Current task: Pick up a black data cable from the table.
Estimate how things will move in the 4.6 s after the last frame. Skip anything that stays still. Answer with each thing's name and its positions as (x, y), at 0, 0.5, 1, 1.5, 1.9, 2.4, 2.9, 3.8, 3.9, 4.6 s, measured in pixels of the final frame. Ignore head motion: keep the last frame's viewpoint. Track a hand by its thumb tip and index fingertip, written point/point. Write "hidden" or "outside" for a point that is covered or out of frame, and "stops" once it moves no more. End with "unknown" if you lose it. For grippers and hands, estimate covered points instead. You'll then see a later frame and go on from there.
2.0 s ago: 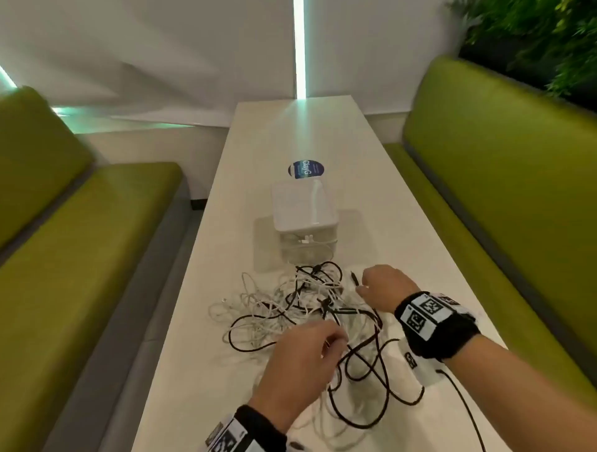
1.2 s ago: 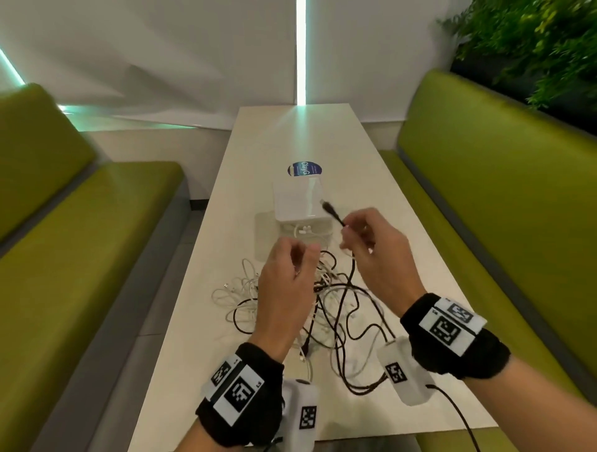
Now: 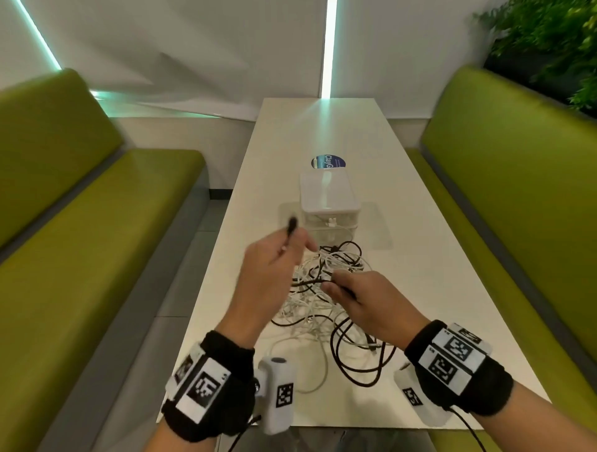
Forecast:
black data cable: (340, 326) (332, 319) (330, 309) (323, 307) (328, 306) (319, 307) (304, 301) (321, 300) (320, 298) (322, 302)
left hand: (302, 227)/(317, 249) (306, 280)/(292, 301) (318, 296)/(324, 283) (294, 283)/(293, 305) (328, 309)/(334, 296) (297, 287)/(290, 310) (280, 289)/(283, 296) (304, 291)/(307, 297) (295, 286)/(300, 292) (299, 281)/(304, 292)
right hand: (321, 286)/(339, 299) (324, 306)/(341, 316) (327, 316)/(342, 325) (330, 315)/(352, 326) (327, 318)/(341, 325) (329, 319)/(346, 327) (324, 309)/(339, 320) (324, 305)/(329, 310) (326, 305)/(322, 305) (345, 302)/(342, 302)

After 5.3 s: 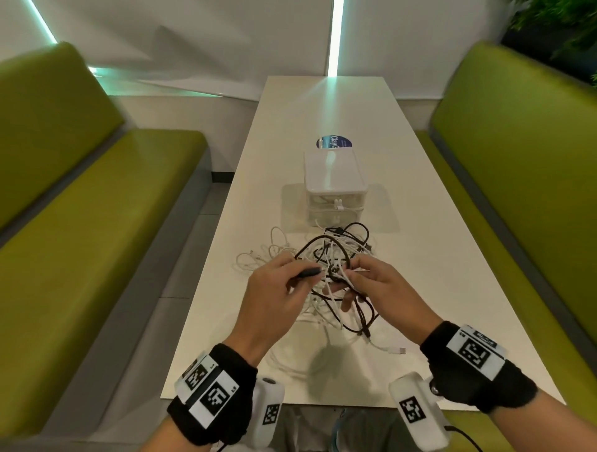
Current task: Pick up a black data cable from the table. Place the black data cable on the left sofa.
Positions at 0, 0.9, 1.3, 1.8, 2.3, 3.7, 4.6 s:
black data cable: (326, 266) (343, 262) (345, 247) (380, 159) (306, 274) (304, 269) (314, 237)
left hand: (319, 274)/(323, 266) (359, 270)/(329, 272) (349, 254)/(326, 255) (394, 164)/(386, 178) (288, 215)/(299, 230) (260, 247)/(267, 234) (274, 220)/(285, 236)
right hand: (343, 271)/(342, 281) (367, 241)/(367, 261) (388, 216)/(383, 227) (396, 123)/(398, 125) (330, 263)/(336, 270) (333, 284)/(344, 295) (338, 265)/(342, 266)

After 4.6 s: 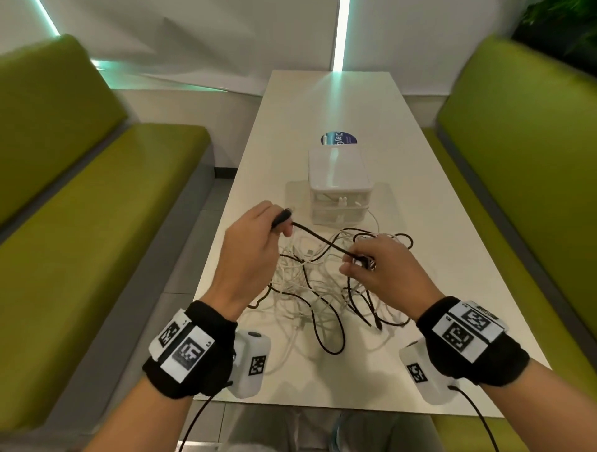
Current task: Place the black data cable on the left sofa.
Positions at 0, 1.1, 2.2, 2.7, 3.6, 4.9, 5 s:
black data cable: (317, 237) (285, 245) (312, 261) (314, 263) (296, 235) (305, 249) (306, 250)
left hand: (277, 219)/(288, 235) (239, 222)/(244, 233) (297, 256)/(309, 229) (296, 269)/(313, 240) (257, 203)/(264, 210) (288, 227)/(289, 239) (291, 228)/(293, 242)
right hand: (341, 265)/(346, 266) (351, 281)/(348, 268) (351, 255)/(377, 265) (352, 267)/(354, 249) (361, 286)/(349, 280) (338, 285)/(331, 261) (339, 289)/(331, 261)

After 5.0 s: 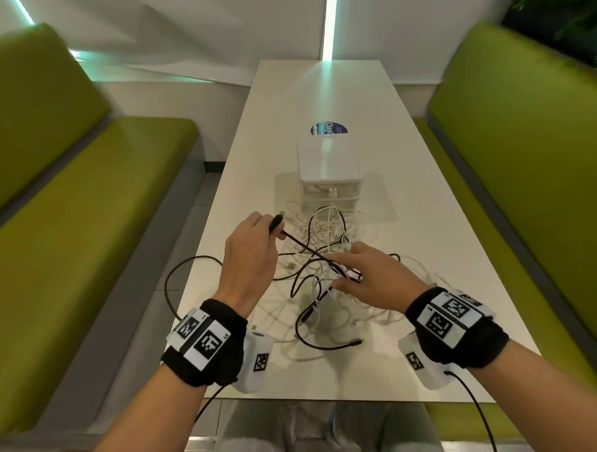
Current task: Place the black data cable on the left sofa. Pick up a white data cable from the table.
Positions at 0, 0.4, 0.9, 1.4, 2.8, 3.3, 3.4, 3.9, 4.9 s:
black data cable: (295, 242) (307, 250) (306, 234) (255, 284) (234, 287) (130, 273) (128, 274) (163, 287) (210, 290)
left hand: (278, 221)/(281, 234) (304, 229)/(307, 243) (298, 232)/(305, 205) (342, 265)/(333, 262) (222, 226)/(216, 240) (51, 191)/(41, 210) (70, 194)/(63, 212) (159, 207)/(167, 224) (297, 241)/(306, 258)
right hand: (330, 281)/(321, 253) (321, 277)/(320, 273) (337, 243)/(333, 247) (335, 241)/(327, 242) (297, 277)/(297, 265) (295, 280)/(296, 279) (294, 281)/(295, 280) (298, 280)/(299, 282) (346, 361)/(346, 360)

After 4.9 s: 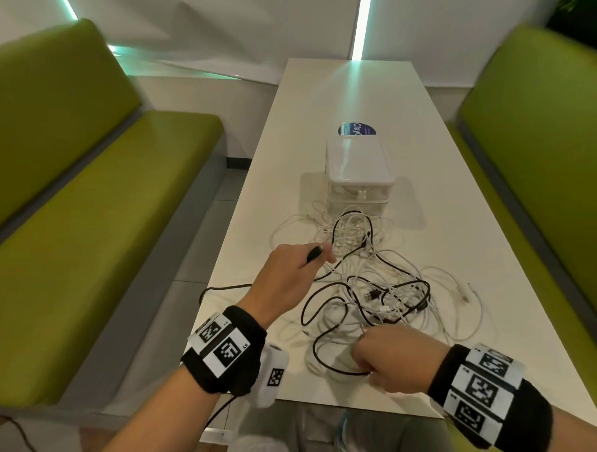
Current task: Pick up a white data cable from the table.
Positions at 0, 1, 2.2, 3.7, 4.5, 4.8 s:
black data cable: (238, 286) (238, 291) (229, 291) (216, 282) (235, 283) (241, 282)
white data cable: (350, 359) (344, 288) (332, 291) (320, 248) (327, 257) (342, 265)
left hand: (328, 243)/(334, 261) (340, 262)/(341, 238) (328, 271)/(320, 290) (284, 229)/(295, 237) (317, 242)/(328, 227) (327, 264)/(334, 263)
right hand: (370, 369)/(370, 368) (336, 266)/(319, 258) (308, 270)/(299, 260) (323, 277)/(334, 286) (335, 262)/(342, 278) (336, 278)/(327, 281)

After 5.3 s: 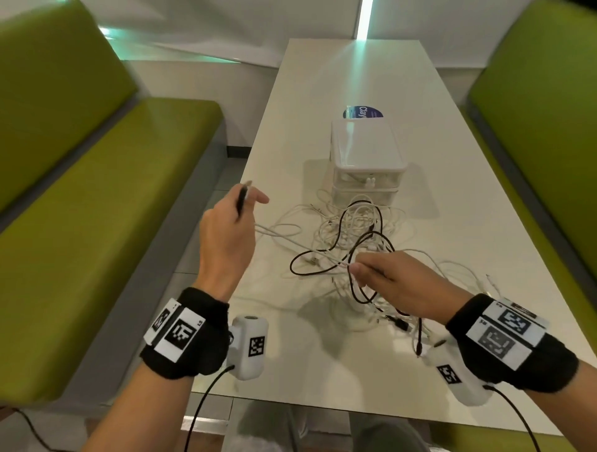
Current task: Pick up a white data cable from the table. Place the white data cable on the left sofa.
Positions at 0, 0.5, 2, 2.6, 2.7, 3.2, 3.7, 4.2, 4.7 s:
black data cable: (241, 203) (246, 285) (236, 195) (239, 277) (234, 274) (213, 277) (220, 276) (246, 242) (184, 296)
white data cable: (294, 242) (353, 264) (298, 222) (264, 250) (258, 247) (305, 222) (205, 259) (269, 266) (211, 262)
left hand: (253, 188)/(270, 203) (340, 266)/(361, 236) (252, 175)/(277, 186) (327, 262)/(337, 265) (323, 250)/(327, 264) (273, 217)/(282, 204) (304, 260)/(312, 268) (252, 235)/(267, 246) (180, 215)/(181, 217)
right hand: (349, 263)/(365, 287) (353, 256)/(348, 267) (357, 260)/(373, 283) (349, 267)/(354, 277) (348, 270)/(361, 282) (356, 259)/(363, 283) (325, 264)/(330, 272) (318, 260)/(321, 269) (315, 269)/(319, 280)

